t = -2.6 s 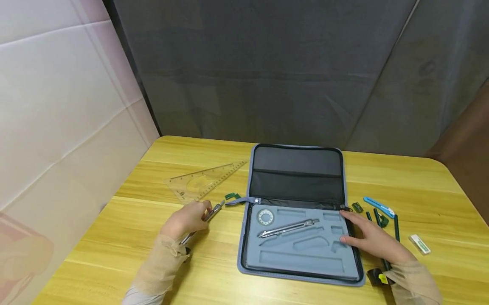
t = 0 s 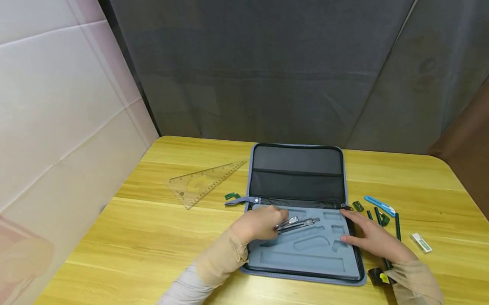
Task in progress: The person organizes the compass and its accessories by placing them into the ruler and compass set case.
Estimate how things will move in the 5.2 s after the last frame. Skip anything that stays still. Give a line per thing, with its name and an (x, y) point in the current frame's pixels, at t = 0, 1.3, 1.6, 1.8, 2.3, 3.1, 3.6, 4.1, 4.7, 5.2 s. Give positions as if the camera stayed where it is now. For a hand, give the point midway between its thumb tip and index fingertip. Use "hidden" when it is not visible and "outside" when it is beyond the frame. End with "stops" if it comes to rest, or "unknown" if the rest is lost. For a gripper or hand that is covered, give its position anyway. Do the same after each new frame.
silver metal compass: (271, 230) (285, 232) (287, 233) (289, 234) (292, 236) stops
left hand: (267, 225) (279, 230) (280, 231) (281, 232) (284, 233) (287, 233) stops

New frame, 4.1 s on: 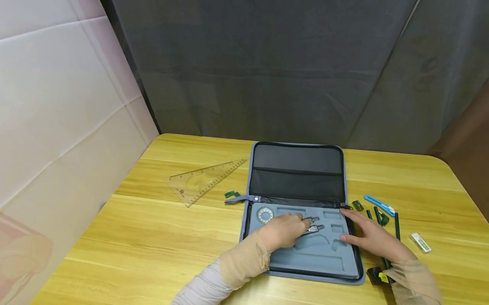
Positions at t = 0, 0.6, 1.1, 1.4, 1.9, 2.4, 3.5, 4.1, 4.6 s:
left hand: (290, 231) (290, 230) (289, 230) (289, 231) (289, 231) (288, 231) (276, 226) (264, 215) (247, 209)

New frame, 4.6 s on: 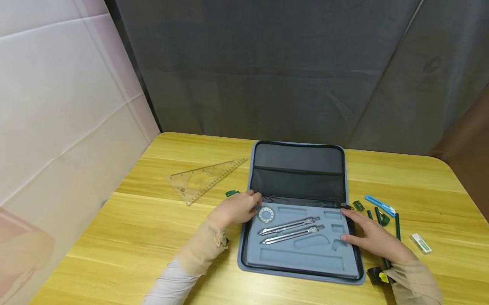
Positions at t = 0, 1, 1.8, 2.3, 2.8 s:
left hand: (247, 208) (234, 197) stops

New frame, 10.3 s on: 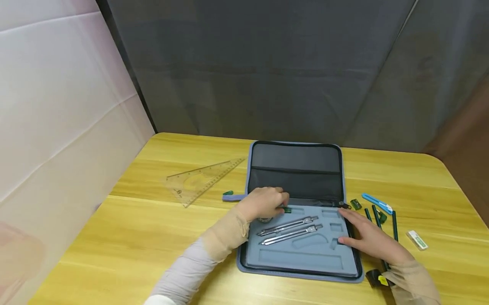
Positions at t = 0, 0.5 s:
left hand: (272, 209) (238, 199)

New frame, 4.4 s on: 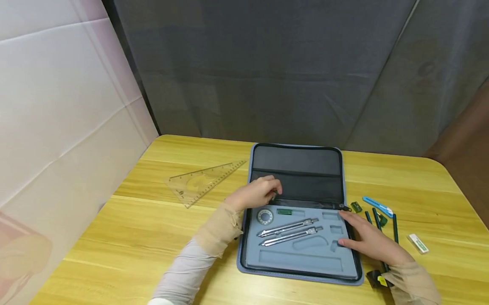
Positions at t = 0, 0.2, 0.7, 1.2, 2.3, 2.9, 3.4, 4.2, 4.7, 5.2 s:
short green plastic accessory: hidden (278, 200) (284, 201) (291, 204) (300, 212) stops

